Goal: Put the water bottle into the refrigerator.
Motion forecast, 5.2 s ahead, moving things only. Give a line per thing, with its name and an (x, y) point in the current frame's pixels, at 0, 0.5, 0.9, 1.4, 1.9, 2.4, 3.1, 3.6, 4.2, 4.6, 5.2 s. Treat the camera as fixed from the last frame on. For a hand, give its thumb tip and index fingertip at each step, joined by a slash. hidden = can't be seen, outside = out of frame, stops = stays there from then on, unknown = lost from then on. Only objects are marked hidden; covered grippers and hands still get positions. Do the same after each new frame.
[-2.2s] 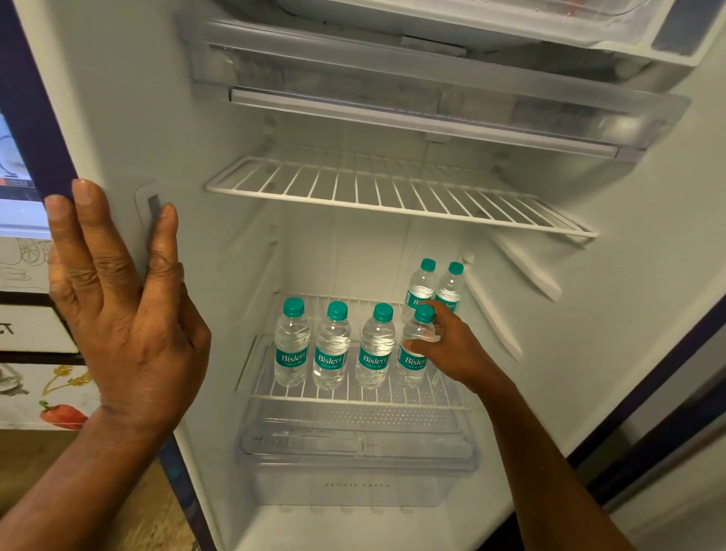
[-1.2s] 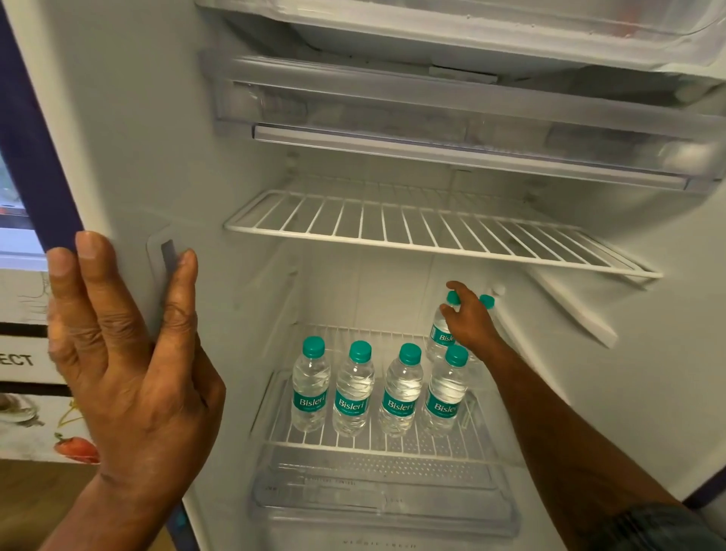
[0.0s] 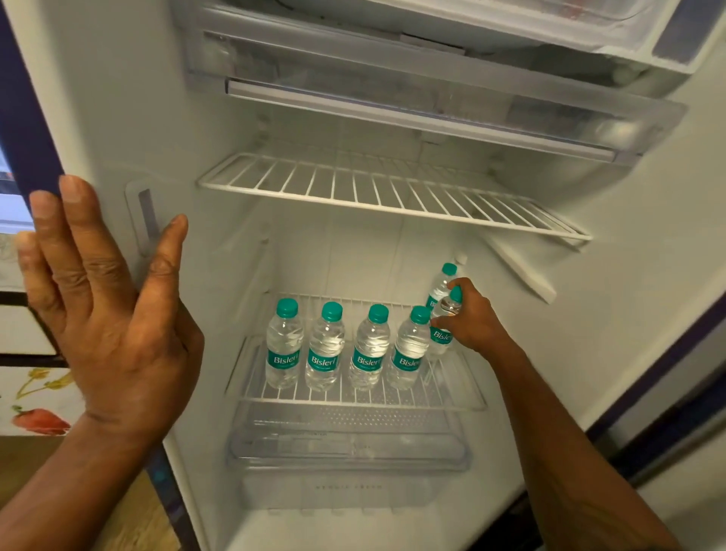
small Bisleri water bottle with teal cap: (442, 324) (442, 349) stops
small Bisleri water bottle with teal cap: (440, 289) (440, 289) (440, 289) (440, 289) (440, 289) (438, 291) (439, 300) (454, 310) (471, 347) (475, 359) (475, 361)
left hand: (154, 279)/(166, 219) (156, 278)/(165, 222) (153, 279)/(163, 221) (157, 285)/(160, 231) (159, 286)/(165, 232) (161, 295)/(191, 239) (163, 281)/(191, 231) (164, 284)/(191, 236) (169, 289)/(195, 237) (169, 299)/(199, 250) (175, 304)/(201, 254)
right hand: (430, 322)/(445, 289) (428, 345)/(442, 309) (427, 347)/(438, 307) (434, 340)/(444, 302) (452, 269)/(465, 253) (443, 279)/(447, 259) (442, 285)/(448, 279) (455, 303)/(458, 295) (472, 319)/(475, 301) (478, 329)/(479, 307) (479, 329)/(480, 307)

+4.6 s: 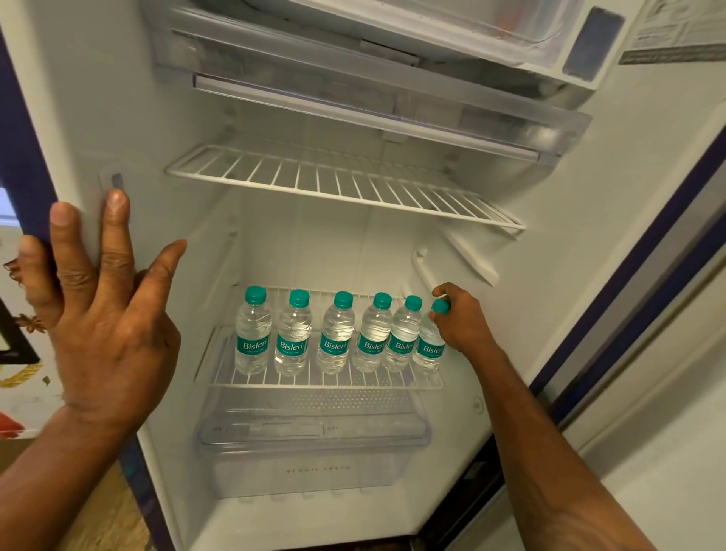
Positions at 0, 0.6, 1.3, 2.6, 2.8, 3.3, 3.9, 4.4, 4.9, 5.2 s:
left hand: (139, 279)/(168, 234) (145, 284)/(170, 238) (143, 295)/(163, 247) (111, 367)/(156, 303) (125, 391)/(152, 331) outside outside outside outside outside
right hand: (434, 313)/(436, 293) (435, 312)/(437, 293) (436, 315)/(437, 293) (267, 442)/(263, 409) (233, 496)/(226, 461) outside outside outside outside outside

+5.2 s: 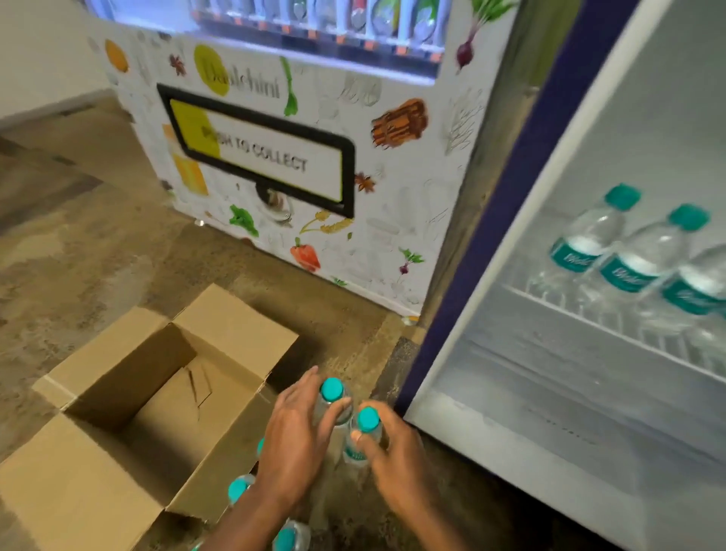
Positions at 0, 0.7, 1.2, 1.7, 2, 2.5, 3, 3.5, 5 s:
small Bisleri water bottle with teal cap: (362, 437) outside outside outside (698, 110) (615, 157) (601, 169) (601, 169) (615, 164)
small Bisleri water bottle with teal cap: (332, 406) outside outside outside outside outside outside stops
left hand: (346, 401)/(331, 369) outside outside outside outside outside outside outside outside
right hand: (353, 427)/(360, 396) outside outside outside (698, 80)/(718, 82) (596, 135)/(615, 132) (571, 163)/(596, 155) (566, 167)/(589, 158) (570, 163)/(587, 156)

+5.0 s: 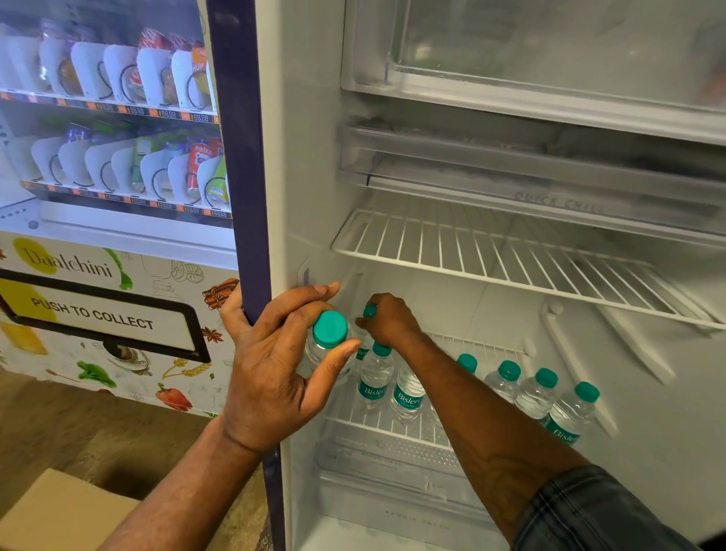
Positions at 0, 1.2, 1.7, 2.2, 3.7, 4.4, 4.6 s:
small Bisleri water bottle with teal cap: (327, 352) (327, 352) (330, 353) (369, 359) (408, 310) (400, 331) (400, 334)
left hand: (351, 336)/(330, 303) (354, 332)/(330, 303) (350, 333)/(331, 303) (331, 320)/(315, 265) (297, 288)/(296, 236) stops
right hand: (353, 317)/(369, 305) (370, 282)/(381, 274) (318, 386)/(329, 317) (352, 346)/(366, 320) (390, 303)/(419, 285) (381, 334)/(407, 311) (380, 337)/(406, 315)

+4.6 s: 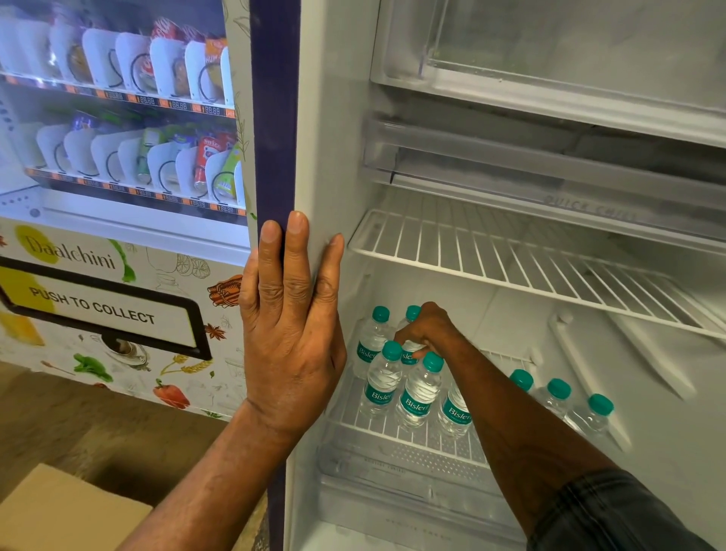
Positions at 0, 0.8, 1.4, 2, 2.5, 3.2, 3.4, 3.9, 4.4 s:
right hand: (388, 340)/(414, 319) (393, 343)/(411, 330) (406, 328)/(416, 315) (410, 332)/(408, 312) (401, 331)/(407, 313) (399, 317)/(413, 303) (401, 316)/(414, 304) (409, 311)/(421, 301) (415, 312)/(425, 299)

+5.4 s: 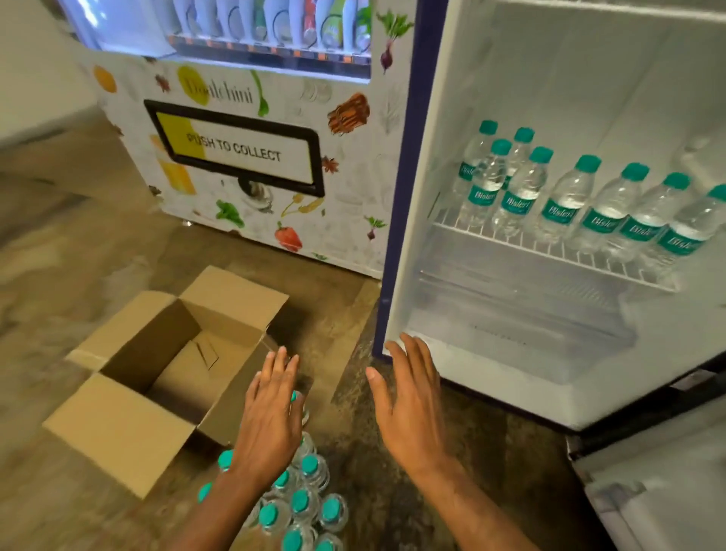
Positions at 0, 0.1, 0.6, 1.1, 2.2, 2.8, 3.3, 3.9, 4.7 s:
small Bisleri water bottle with teal cap: (302, 414) (302, 414) (302, 414) (296, 409) (384, 341) (577, 148) (616, 121) (594, 121) (548, 173)
small Bisleri water bottle with teal cap: (295, 402) (295, 402) (295, 402) (281, 388) (355, 303) (505, 71) (502, 35) (493, 46) (489, 51)
left hand: (303, 392)/(294, 354) (291, 405)/(282, 369) (275, 406)/(267, 378) (276, 385)/(271, 364) (372, 294)/(359, 263) (549, 19)/outside outside outside outside
right hand: (371, 369)/(386, 340) (355, 384)/(369, 353) (295, 410)/(304, 376) (286, 404)/(286, 380) (381, 316)/(386, 300) (656, 55)/(663, 45) (714, 44)/outside (644, 60)/(654, 62) (556, 130)/(569, 123)

